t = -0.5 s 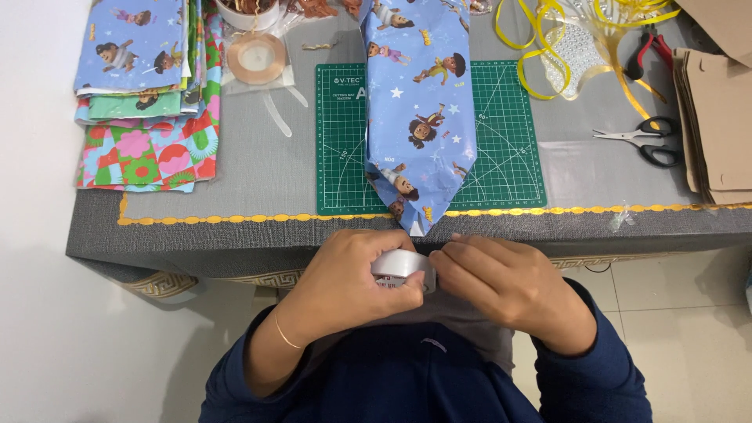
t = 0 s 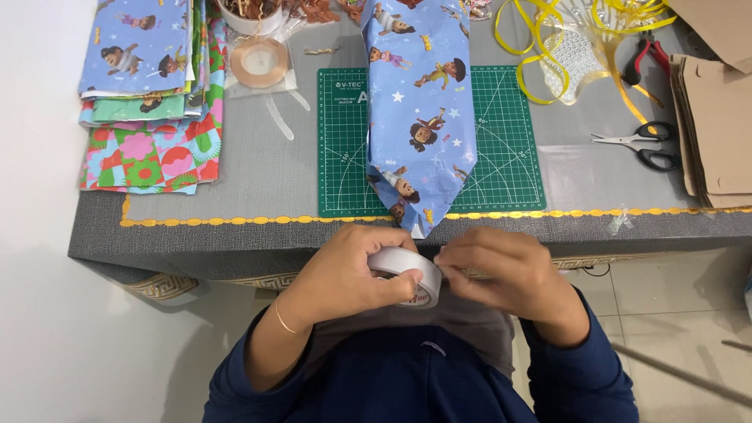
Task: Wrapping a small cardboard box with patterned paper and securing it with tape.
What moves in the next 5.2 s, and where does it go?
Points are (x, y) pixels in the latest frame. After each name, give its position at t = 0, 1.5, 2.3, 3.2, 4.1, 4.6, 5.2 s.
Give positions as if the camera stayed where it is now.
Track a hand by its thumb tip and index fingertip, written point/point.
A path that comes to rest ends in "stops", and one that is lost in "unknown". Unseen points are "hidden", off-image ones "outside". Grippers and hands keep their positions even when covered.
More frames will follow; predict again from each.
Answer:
roll of clear tape: (405, 278) (572, 239) (574, 84) (558, 91) (553, 87) (542, 90) (607, 129)
black-handled scissors: (642, 143) (642, 143) (651, 139) (607, 124) (607, 123) (613, 140) (619, 134)
left hand: (421, 277)/(411, 272) (573, 212)/(567, 208) (566, 113)/(577, 80) (556, 122)/(570, 92) (550, 124)/(581, 52) (543, 129)/(589, 35) (501, 122)/outside
right hand: (439, 264)/(434, 261) (630, 211)/(663, 200) (654, 164)/(665, 134) (613, 154)/(612, 121) (614, 148)/(618, 109) (624, 154)/(623, 144) (549, 150)/(597, 77)

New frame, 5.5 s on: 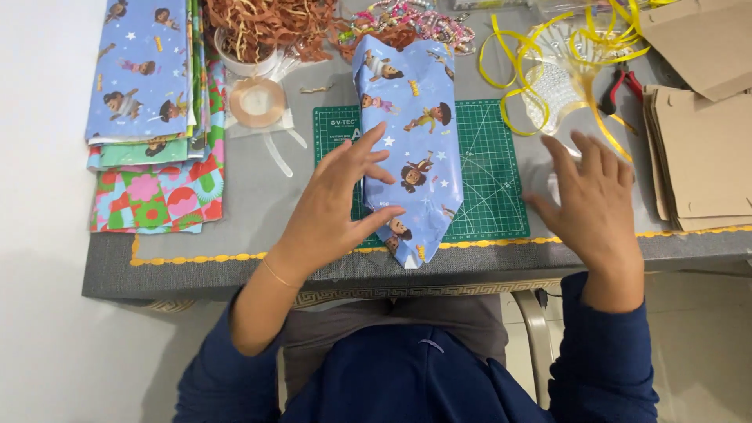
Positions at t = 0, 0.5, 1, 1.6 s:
left hand: (405, 212)/(384, 131) (394, 212)/(390, 154) (398, 209)/(399, 157) (404, 213)/(407, 161)
right hand: (528, 192)/(545, 142) (430, 206)/(425, 189) (412, 258)/(419, 246) (414, 257)/(417, 260)

